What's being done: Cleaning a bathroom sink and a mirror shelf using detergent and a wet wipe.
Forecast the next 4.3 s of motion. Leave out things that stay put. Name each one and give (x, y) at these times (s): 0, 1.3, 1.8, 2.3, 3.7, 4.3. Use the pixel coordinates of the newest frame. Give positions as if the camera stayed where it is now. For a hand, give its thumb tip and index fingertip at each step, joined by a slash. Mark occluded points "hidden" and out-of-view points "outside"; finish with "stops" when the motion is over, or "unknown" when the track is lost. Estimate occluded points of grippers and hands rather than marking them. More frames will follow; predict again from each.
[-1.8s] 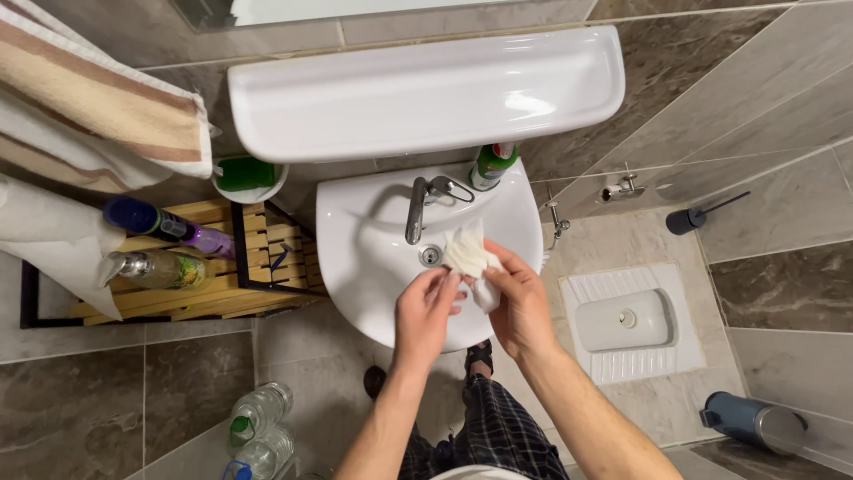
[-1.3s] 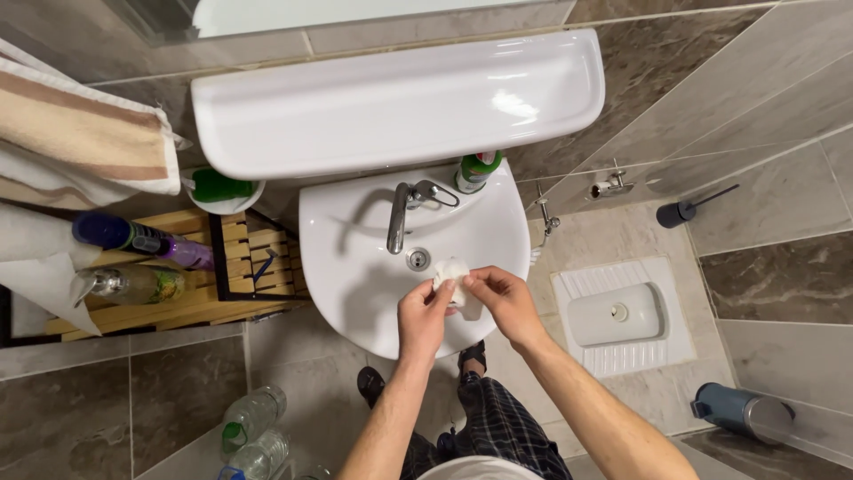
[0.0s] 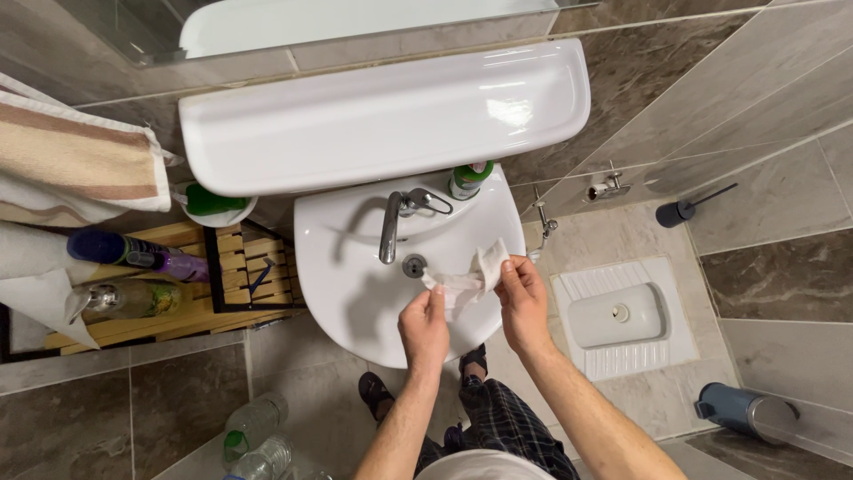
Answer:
white wet wipe: (469, 277) (452, 274) (444, 266) (423, 299) (465, 279) (477, 275)
left hand: (440, 293)/(449, 301) (443, 278)/(455, 283) (407, 282)/(418, 269) (402, 312)/(419, 301) (453, 287)/(443, 272) (439, 297)/(426, 272)
right hand: (506, 261)/(497, 262) (466, 278)/(468, 273) (493, 270)/(486, 267) (450, 294)/(474, 241) (498, 273)/(506, 232) (531, 252)/(520, 236)

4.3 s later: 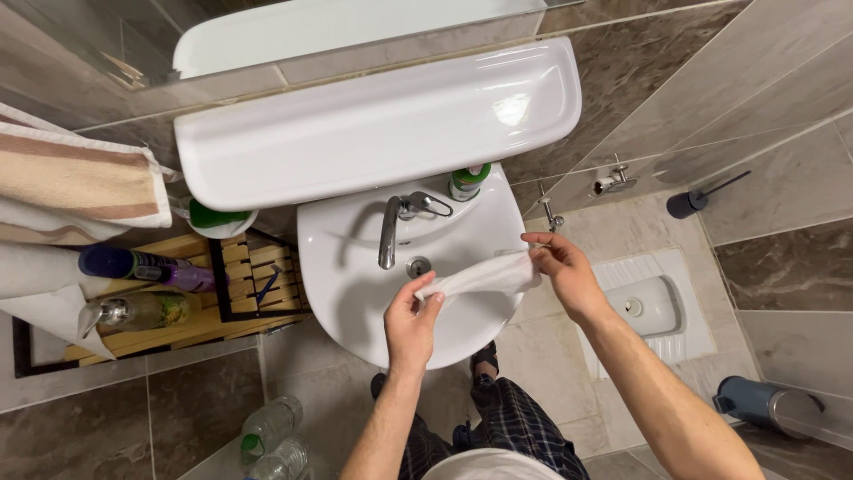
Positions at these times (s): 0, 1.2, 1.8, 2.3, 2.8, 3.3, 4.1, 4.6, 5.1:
white wet wipe: (482, 276) (465, 295) (472, 290) (478, 296) (481, 302) (471, 307) (325, 220) (300, 237) (287, 293)
left hand: (444, 299)/(431, 274) (452, 309)/(438, 304) (476, 288)/(469, 281) (450, 296)/(446, 283) (461, 291)/(459, 289) (449, 292)/(444, 281) (332, 467)/(332, 455) unknown
right hand: (536, 252)/(525, 237) (502, 249)/(511, 231) (483, 296)/(469, 279) (493, 276)/(481, 279) (496, 289)/(481, 287) (471, 291)/(465, 296) (324, 230)/(323, 208) (295, 252)/(277, 225) (306, 309)/(267, 289)

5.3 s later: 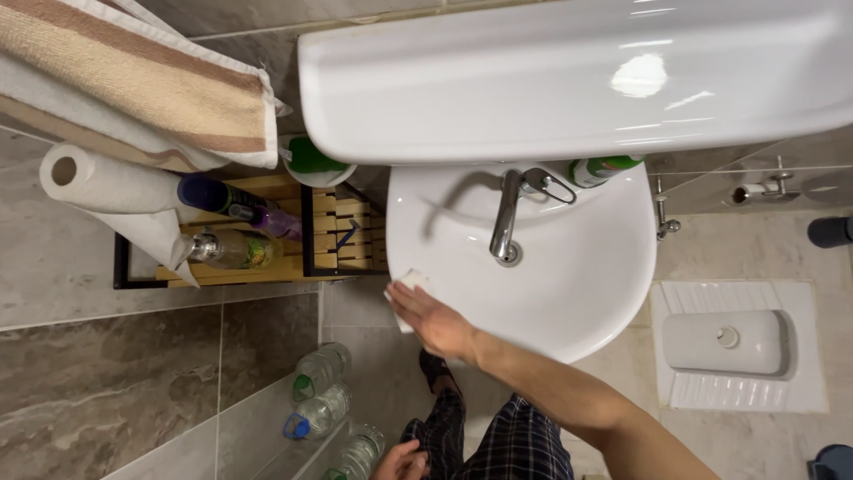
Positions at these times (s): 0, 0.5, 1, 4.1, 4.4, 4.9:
white wet wipe: (407, 297) (517, 348) (611, 290) (554, 215) (546, 214) (473, 228)
left hand: (420, 463)/(415, 448) (455, 440)/(451, 426) (468, 437)/(459, 423) unknown
right hand: (421, 320)/(387, 297) (550, 368)/(511, 348) (649, 300)/(612, 276) (557, 198)/(554, 195) (541, 206)/(544, 200) (459, 219)/(461, 218)

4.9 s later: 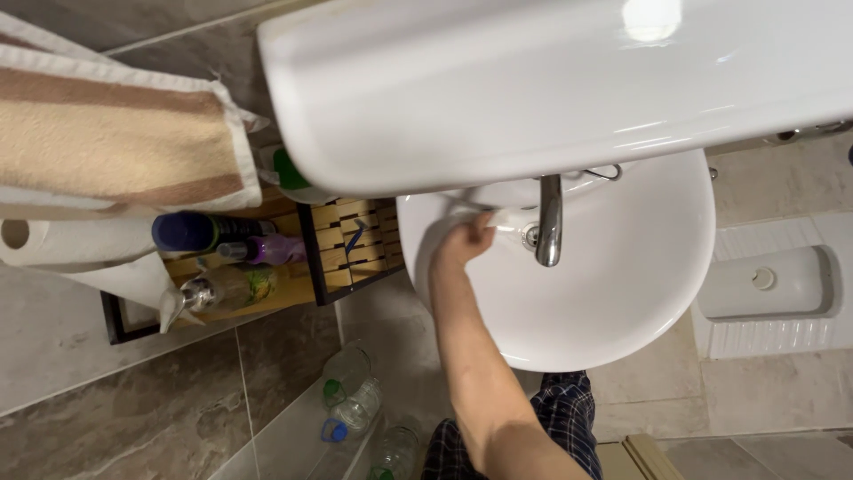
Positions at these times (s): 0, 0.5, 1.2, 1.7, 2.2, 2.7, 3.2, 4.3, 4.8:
white wet wipe: (497, 220) (447, 216) (555, 297) (623, 214) (594, 216) (561, 249) (462, 269) (523, 224) (471, 239)
right hand: (481, 211)/(481, 208) (429, 241)/(441, 213) (571, 325)/(557, 299) (628, 236)/(621, 201) (598, 234)/(593, 202) (553, 275)/(543, 242) (466, 272)/(463, 273) (514, 221)/(534, 203) (468, 256)/(468, 228)

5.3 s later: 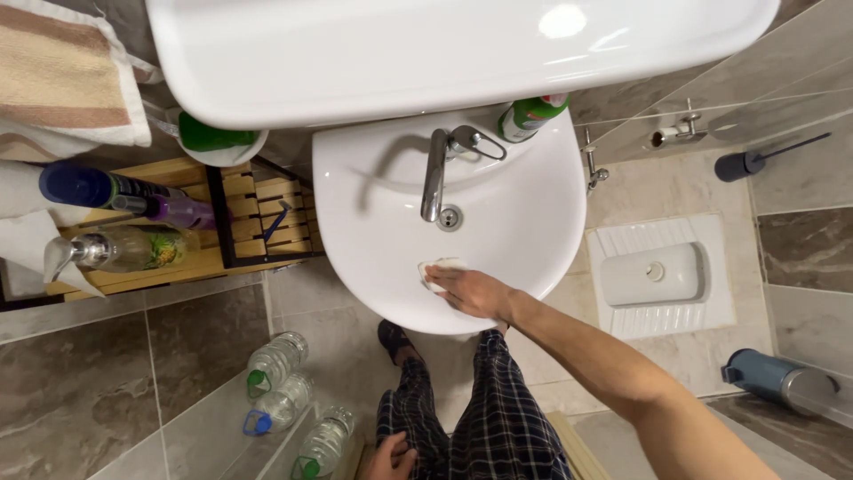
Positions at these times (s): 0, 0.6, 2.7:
white wet wipe: (440, 273) (514, 278) (437, 222)
left hand: (414, 456)/(403, 438) (422, 448)/(411, 433) (400, 466)/(391, 450)
right hand: (441, 295)/(429, 278) (524, 303)/(503, 287) (441, 242)/(431, 218)

